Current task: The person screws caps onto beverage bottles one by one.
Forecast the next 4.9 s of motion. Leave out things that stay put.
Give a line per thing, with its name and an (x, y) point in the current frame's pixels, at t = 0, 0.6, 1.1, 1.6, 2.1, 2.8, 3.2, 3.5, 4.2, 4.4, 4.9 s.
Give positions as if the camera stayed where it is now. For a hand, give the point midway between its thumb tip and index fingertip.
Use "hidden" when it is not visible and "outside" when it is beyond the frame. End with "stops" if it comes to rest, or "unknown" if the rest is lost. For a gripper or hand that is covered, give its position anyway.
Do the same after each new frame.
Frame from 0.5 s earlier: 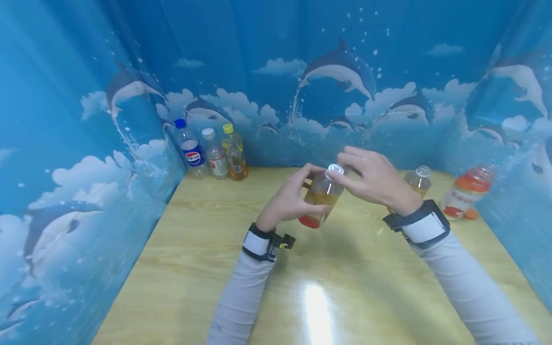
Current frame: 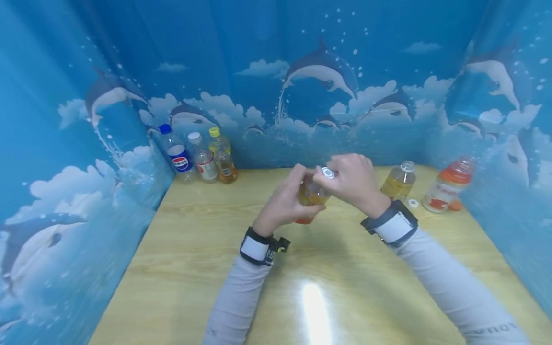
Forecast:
yellow-label tea bottle: (312, 196) (309, 202) (308, 183) (309, 183) (294, 172) (254, 161) (251, 157) stops
white bottle cap: (328, 173) (326, 178) (326, 169) (329, 165) (307, 156) (250, 140) (245, 139) stops
yellow-label tea bottle: (398, 185) (398, 185) (398, 185) (398, 185) (398, 185) (398, 185) (398, 185) (398, 185) (398, 185) (399, 184) (352, 175)
white bottle cap: (413, 203) (413, 203) (413, 203) (413, 203) (413, 203) (413, 203) (413, 203) (413, 203) (413, 203) (413, 203) (392, 201)
left hand: (319, 193) (316, 196) (312, 180) (314, 180) (295, 168) (250, 150) (245, 149) (256, 144) (386, 185) (392, 188) (350, 180)
right hand: (327, 176) (325, 179) (329, 168) (325, 164) (328, 164) (343, 178) (336, 187) (352, 207) (415, 213) (413, 205) (408, 204)

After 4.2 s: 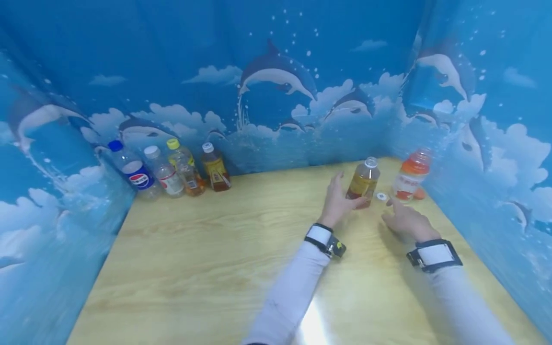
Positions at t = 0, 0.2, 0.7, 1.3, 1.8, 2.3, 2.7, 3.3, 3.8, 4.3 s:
yellow-label tea bottle: (363, 183) (365, 183) (317, 179) (245, 185) (260, 191) (261, 193) (263, 195) (270, 196) stops
white bottle cap: (381, 196) (381, 196) (361, 197) (336, 198) (262, 161) (266, 163) (270, 167) (279, 168) (291, 175) (281, 172)
left hand: (353, 184) (359, 186) (317, 183) (245, 190) (260, 192) (261, 195) (265, 195) (268, 198) stops
right hand: (382, 209) (381, 201) (376, 200) (332, 197) (257, 160) (255, 163) (262, 166) (271, 171) (277, 171) (277, 176)

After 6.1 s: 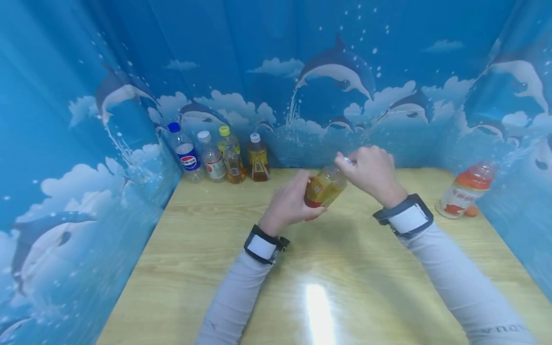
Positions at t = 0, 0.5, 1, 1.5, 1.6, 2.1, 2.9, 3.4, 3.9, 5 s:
yellow-label tea bottle: (325, 188) (331, 203) (327, 200) (329, 202) (328, 199) (291, 165) (286, 156) stops
white bottle cap: (348, 162) (349, 168) (347, 169) (347, 167) (345, 165) (291, 142) (283, 137) stops
orange and white labeled bottle: (467, 191) (467, 191) (467, 191) (467, 191) (467, 191) (467, 191) (467, 191) (467, 191) (467, 191) (426, 192)
left hand: (322, 194) (326, 204) (322, 203) (324, 204) (323, 200) (285, 166) (280, 155) (324, 155) (461, 190) (429, 186)
right hand: (345, 167) (347, 170) (345, 177) (343, 169) (341, 166) (381, 190) (397, 228) (456, 243) (480, 218) (465, 213)

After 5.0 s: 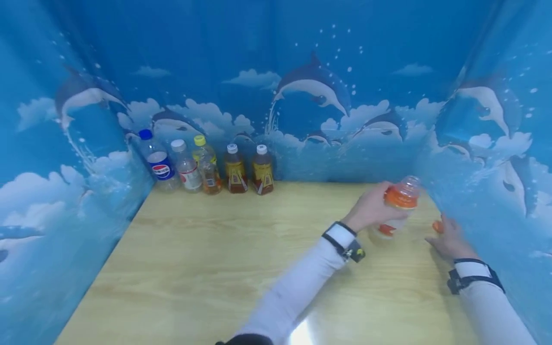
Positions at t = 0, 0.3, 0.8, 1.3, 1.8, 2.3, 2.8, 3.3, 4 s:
orange and white labeled bottle: (398, 207) (303, 199) (269, 197) (277, 205) (278, 207) (280, 208) (282, 211) (283, 209) (293, 172)
orange bottle cap: (438, 226) (435, 228) (374, 199) (277, 178) (275, 180) (277, 181) (281, 186) (285, 182) (298, 151)
left hand: (401, 201) (306, 194) (270, 191) (278, 198) (280, 200) (283, 202) (286, 205) (287, 203) (293, 165)
right hand: (435, 227) (432, 227) (370, 198) (282, 178) (277, 180) (281, 182) (286, 187) (289, 183) (326, 208)

